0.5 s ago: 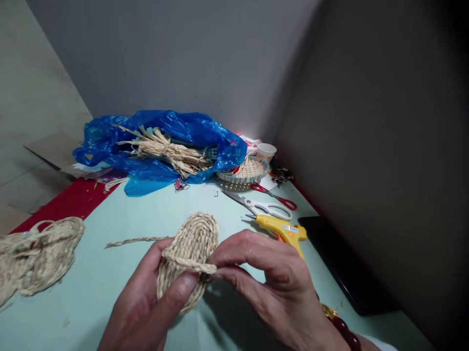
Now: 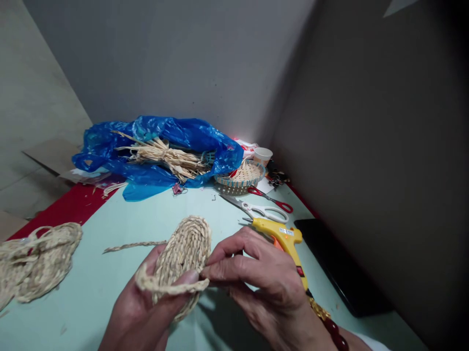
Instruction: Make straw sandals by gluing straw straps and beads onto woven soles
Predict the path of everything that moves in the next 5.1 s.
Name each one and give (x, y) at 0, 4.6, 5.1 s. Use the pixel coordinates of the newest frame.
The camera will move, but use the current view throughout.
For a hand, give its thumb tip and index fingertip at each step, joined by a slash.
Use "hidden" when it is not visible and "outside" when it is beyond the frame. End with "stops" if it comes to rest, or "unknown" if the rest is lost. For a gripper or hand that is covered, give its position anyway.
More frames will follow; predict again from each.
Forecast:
woven straw sole with braided strap: (180, 263) (198, 291) (198, 294)
right hand: (212, 275)/(201, 284) (213, 260)/(214, 275) (214, 272)/(212, 285)

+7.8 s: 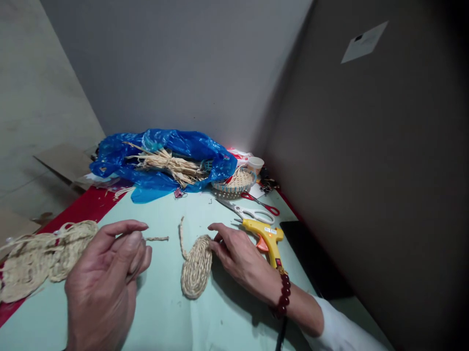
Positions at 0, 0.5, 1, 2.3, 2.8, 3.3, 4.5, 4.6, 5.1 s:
woven straw sole with braided strap: (196, 267) (196, 260) (191, 268) (228, 266) (228, 266) (228, 266) (214, 256) (214, 258) (209, 256)
right hand: (212, 243)/(206, 232) (236, 214)/(232, 231) (199, 260)/(195, 235) (219, 228)/(211, 222) (191, 276)/(187, 281) (201, 309)/(200, 317) (215, 232)/(217, 238) (217, 232)/(216, 237) (250, 234)/(233, 212)

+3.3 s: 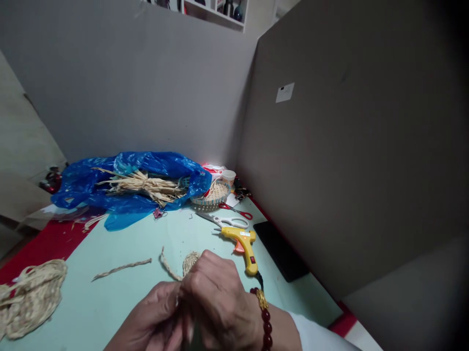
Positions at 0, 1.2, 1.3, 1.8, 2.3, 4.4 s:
woven straw sole with braided strap: (191, 262) (196, 267) (195, 268) (190, 269) (178, 260) (178, 266)
left hand: (193, 280)/(189, 313) (186, 274)/(183, 272) (191, 262)/(193, 258) (196, 268)/(198, 267) (176, 265)/(175, 255) unknown
right hand: (187, 306)/(187, 314) (196, 244)/(199, 250) (197, 243)/(197, 249) (222, 239)/(207, 224) (216, 251)/(207, 252) (205, 273)/(190, 271)

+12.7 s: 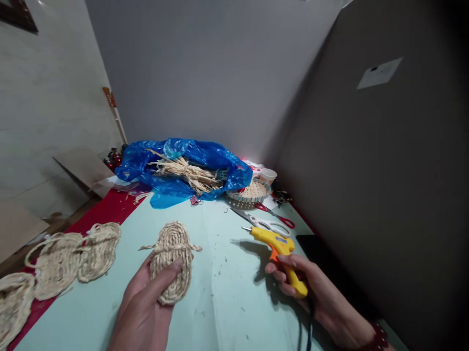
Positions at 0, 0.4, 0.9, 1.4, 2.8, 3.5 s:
woven straw sole with braided strap: (172, 260) (188, 266) (195, 268) (206, 271) (209, 270) (212, 274)
yellow hot glue gun: (278, 248) (287, 251) stops
left hand: (180, 251)/(174, 236) (204, 256)/(192, 238) (212, 260)/(196, 238) (219, 266)/(205, 243) (228, 287)/(209, 248) (233, 278)/(211, 246)
right hand: (277, 255)/(273, 270) (285, 259)/(305, 281) (247, 270)/(234, 280) (233, 278)/(235, 285) (238, 282)/(232, 299) (233, 287)/(237, 290)

